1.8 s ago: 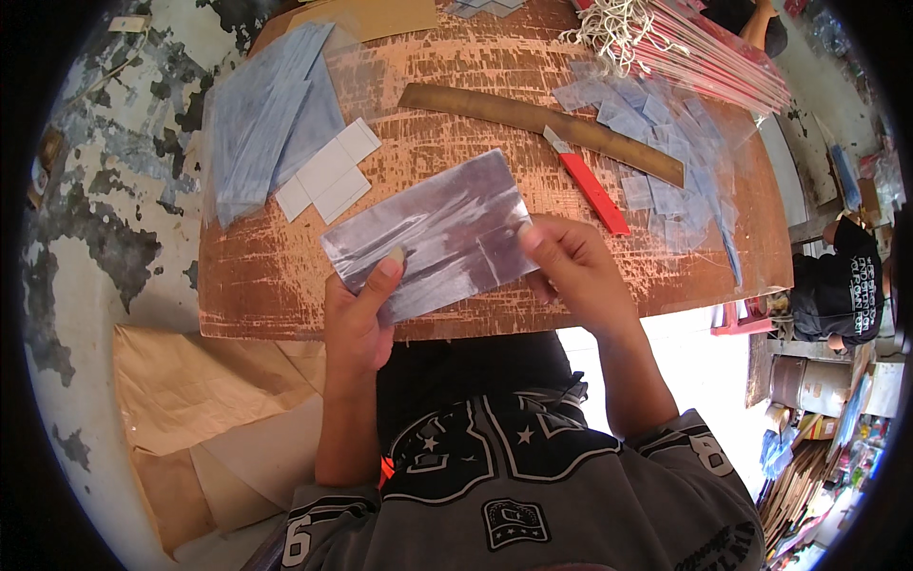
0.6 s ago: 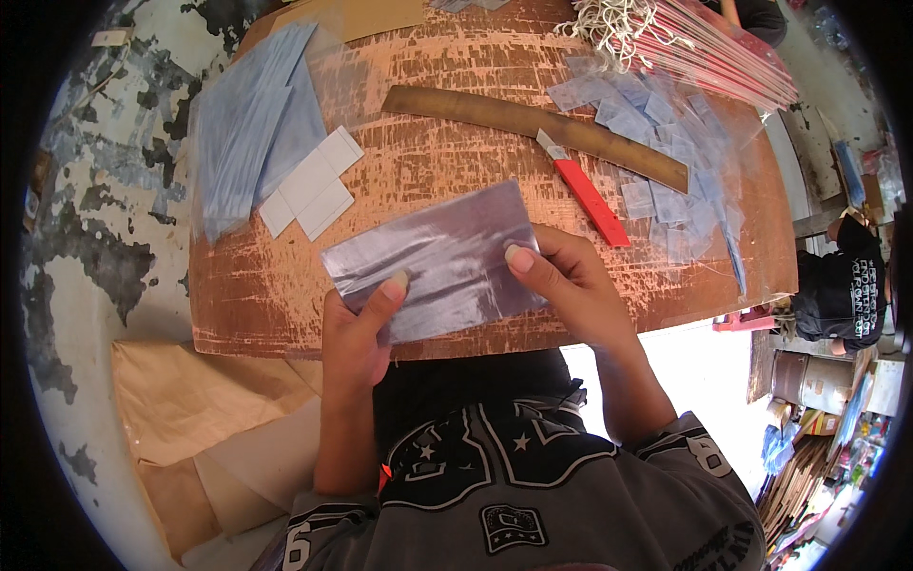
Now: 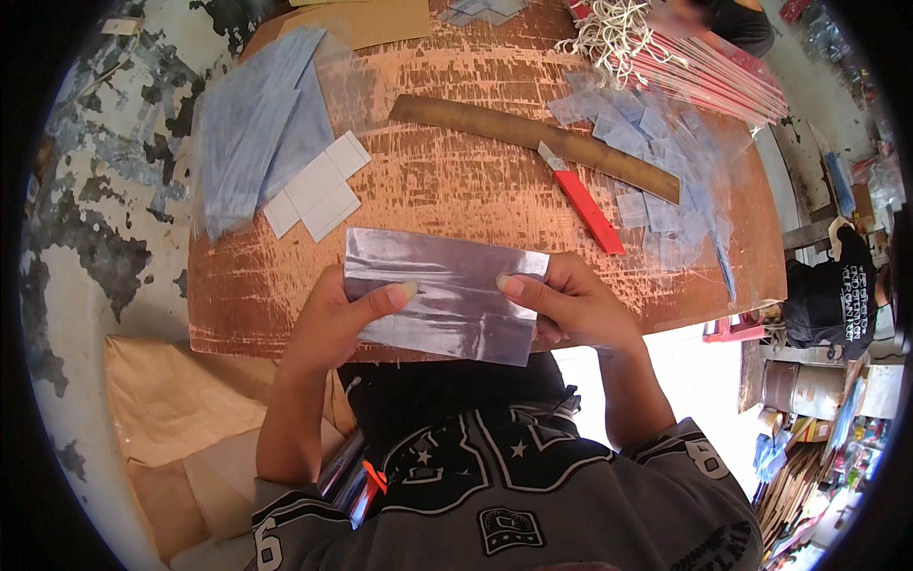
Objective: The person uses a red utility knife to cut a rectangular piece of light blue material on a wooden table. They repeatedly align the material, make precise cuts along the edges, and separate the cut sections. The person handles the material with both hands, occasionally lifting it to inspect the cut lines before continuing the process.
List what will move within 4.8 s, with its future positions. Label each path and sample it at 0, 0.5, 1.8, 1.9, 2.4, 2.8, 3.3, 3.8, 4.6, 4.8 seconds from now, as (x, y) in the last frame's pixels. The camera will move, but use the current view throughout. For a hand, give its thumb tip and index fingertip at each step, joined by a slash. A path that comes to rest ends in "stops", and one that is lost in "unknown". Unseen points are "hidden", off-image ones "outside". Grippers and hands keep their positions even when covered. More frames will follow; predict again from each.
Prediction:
stack of translucent bluish plastic sheets: (442, 294) (443, 224) (450, 209) (450, 211) (506, 169) (582, 157) (620, 159) (629, 173) (612, 173) (528, 200)
left hand: (403, 288)/(410, 264) (315, 186)/(375, 180) (434, 118)/(407, 158) (432, 122)/(406, 163) (390, 129)/(388, 151) (410, 207)/(415, 182) (391, 202)/(380, 193) (436, 213)/(428, 158) (450, 175)/(434, 134) (408, 113)/(425, 146)
right hand: (510, 282)/(501, 311) (514, 247)/(494, 275) (492, 224)/(476, 256) (492, 224)/(476, 255) (556, 208)/(530, 230) (627, 196)/(601, 213) (661, 198)/(638, 216) (667, 212)/(641, 228) (653, 213)/(628, 225) (586, 226)/(564, 250)

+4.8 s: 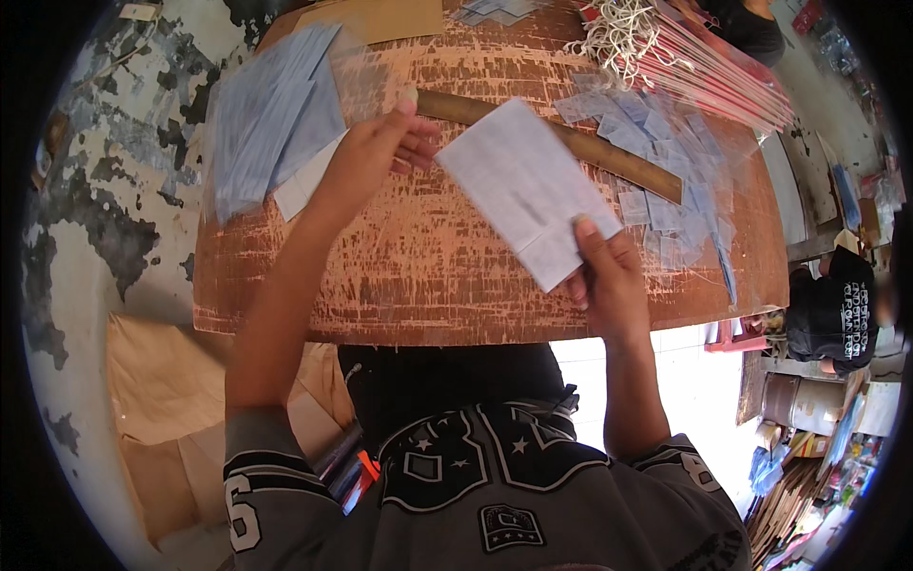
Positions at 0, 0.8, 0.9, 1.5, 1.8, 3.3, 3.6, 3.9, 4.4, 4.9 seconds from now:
stack of translucent bluish plastic sheets: (529, 193) (451, 223) (447, 224) (436, 216) stops
red utility knife: (583, 189) (583, 189) (583, 189) (572, 185) (532, 225) (469, 267) stops
left hand: (416, 105)/(432, 138) (423, 158)/(426, 172) (421, 157)/(425, 172) (418, 160)/(413, 169) (420, 163)/(413, 167) (426, 161)/(417, 159) (427, 161)/(417, 157) (427, 161)/(419, 160) (429, 161)/(422, 155) (429, 161)/(419, 162)
right hand: (586, 219)/(564, 243) (502, 236)/(492, 267) (499, 238)/(490, 268) (573, 193)/(586, 169) (560, 252)/(551, 218) (541, 299)/(488, 255) stops

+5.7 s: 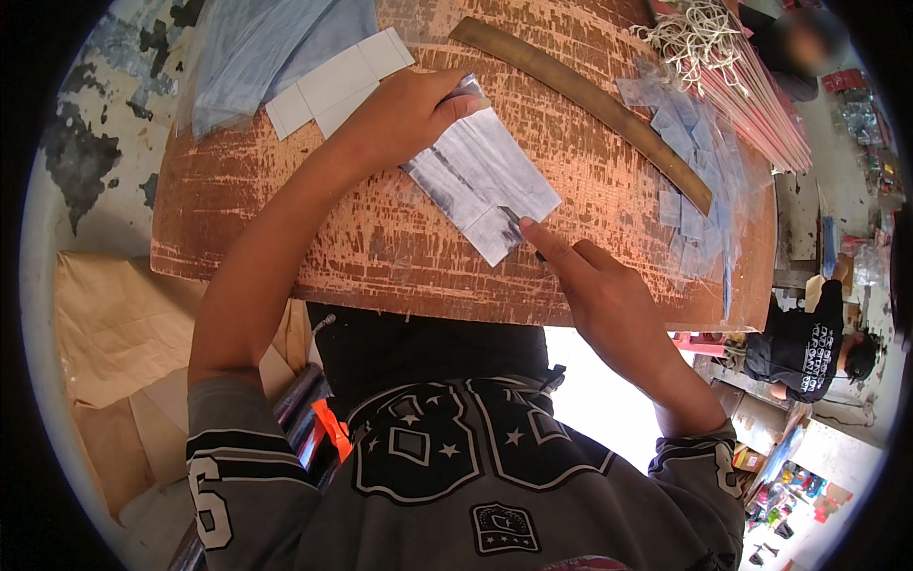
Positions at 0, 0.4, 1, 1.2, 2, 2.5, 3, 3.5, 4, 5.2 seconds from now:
stack of translucent bluish plastic sheets: (476, 170) (477, 171) (478, 175) (478, 175) (477, 177) (471, 168) (473, 132) (463, 127) (453, 134) (442, 225)
red utility knife: (542, 251) (547, 261) (555, 276) (557, 279) (558, 281) (634, 235) (640, 190) (648, 197) stops
right hand: (572, 284)/(533, 226) (575, 294)/(537, 235) (585, 308)/(547, 249) (585, 313)/(551, 254) (590, 314)/(555, 264) (631, 258)/(632, 215) (635, 198)/(654, 179) outside outside (529, 246)/(548, 192)

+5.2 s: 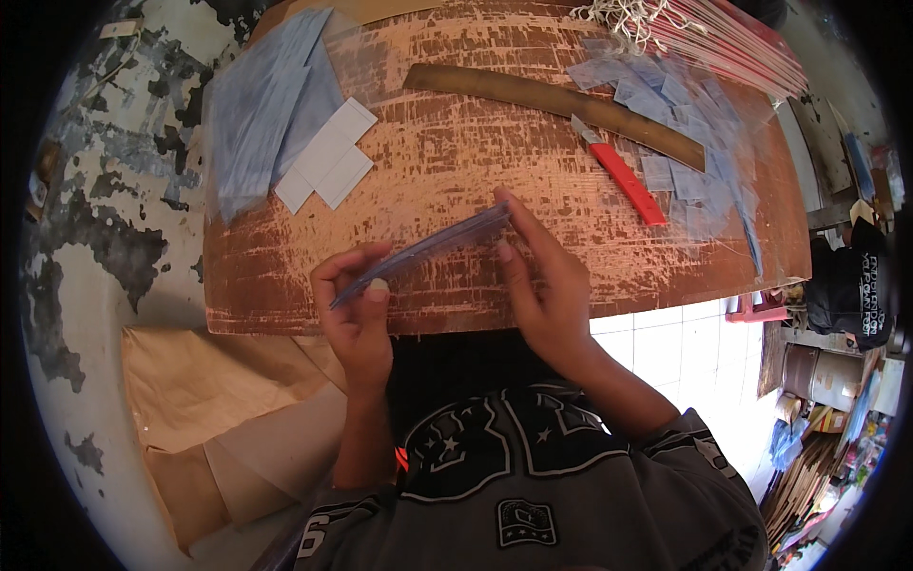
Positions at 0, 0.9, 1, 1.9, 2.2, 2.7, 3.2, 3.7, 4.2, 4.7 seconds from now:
stack of translucent bluish plastic sheets: (421, 253) (431, 235) (433, 237) (436, 229) (433, 231) (441, 228) (432, 228) (429, 236) (449, 269) (448, 236)
left hand: (377, 280)/(357, 255) (360, 268)/(369, 239) (362, 269)/(371, 239) (369, 277)/(364, 242) (370, 279)/(364, 247) (367, 264)/(379, 232) (359, 256)/(368, 233) (354, 236)/(371, 220) (381, 237)/(399, 232) (376, 179)/(392, 200)
right hand: (506, 252)/(508, 198) (504, 224)/(491, 225) (507, 220)/(493, 227) (517, 213)/(508, 215) (516, 219)/(515, 224) (521, 211)/(503, 210) (523, 212)/(501, 220) (518, 242)/(504, 259) (521, 254)/(518, 283) (516, 239)/(500, 258)

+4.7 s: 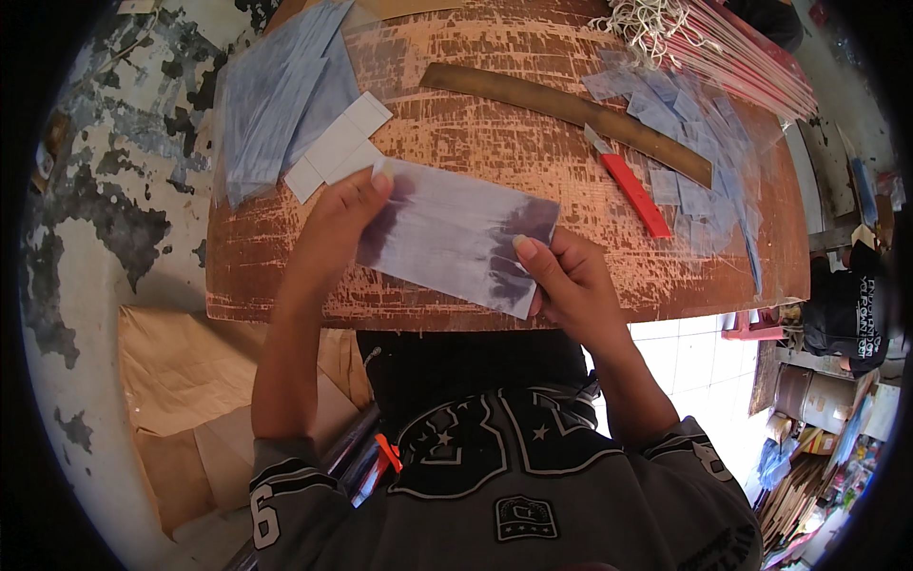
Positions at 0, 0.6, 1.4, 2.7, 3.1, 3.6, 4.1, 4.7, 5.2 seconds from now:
stack of translucent bluish plastic sheets: (456, 236) (465, 203) (460, 202) (469, 204) stops
red utility knife: (631, 184) (631, 184) (570, 236) (539, 265) (546, 272) (565, 293) (547, 261) (538, 262) (537, 263)
left hand: (389, 174)/(402, 196) (445, 128)/(439, 155) (455, 138)/(438, 150) (464, 141)/(444, 146) stops
right hand: (524, 242)/(506, 261) (561, 220)/(548, 240) (589, 258)/(563, 207) (579, 293)/(521, 245) (590, 302)/(532, 257) (604, 316)/(552, 273) (570, 289)/(531, 240) (568, 292)/(514, 237) (570, 291)/(513, 238)

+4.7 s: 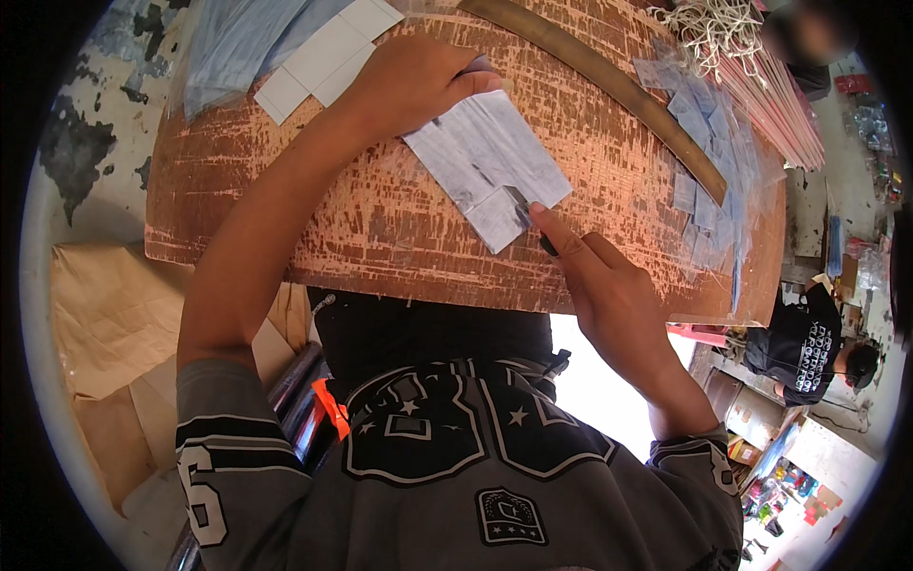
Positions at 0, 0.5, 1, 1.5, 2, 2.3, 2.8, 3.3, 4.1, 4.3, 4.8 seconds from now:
stack of translucent bluish plastic sheets: (482, 156) (481, 155) (481, 156) (479, 149) (484, 129) (494, 131) (486, 146) (479, 172) (462, 163) (461, 149) (463, 152)
red utility knife: (551, 238) (550, 239) (559, 258) (595, 262) (652, 173) (655, 176) (660, 182) stops
left hand: (498, 86)/(474, 78) (498, 85)/(472, 75) (497, 84)/(476, 78) (495, 80)/(468, 80) (493, 52)/(460, 63) (470, 41)/(441, 53) (424, 110)/(398, 127) (410, 183)/(422, 162) (392, 177)/(403, 155) (396, 162)/(396, 141) (425, 160)/(420, 153)
right hand: (576, 277)/(540, 208) (578, 277)/(539, 209) (594, 303)/(552, 236) (612, 283)/(598, 230) (643, 181)/(669, 153) (641, 181)/(666, 151) (555, 171)/(543, 156) (550, 178)/(540, 158) (542, 176)/(538, 153) (543, 170)/(552, 140) (550, 172)/(562, 140)

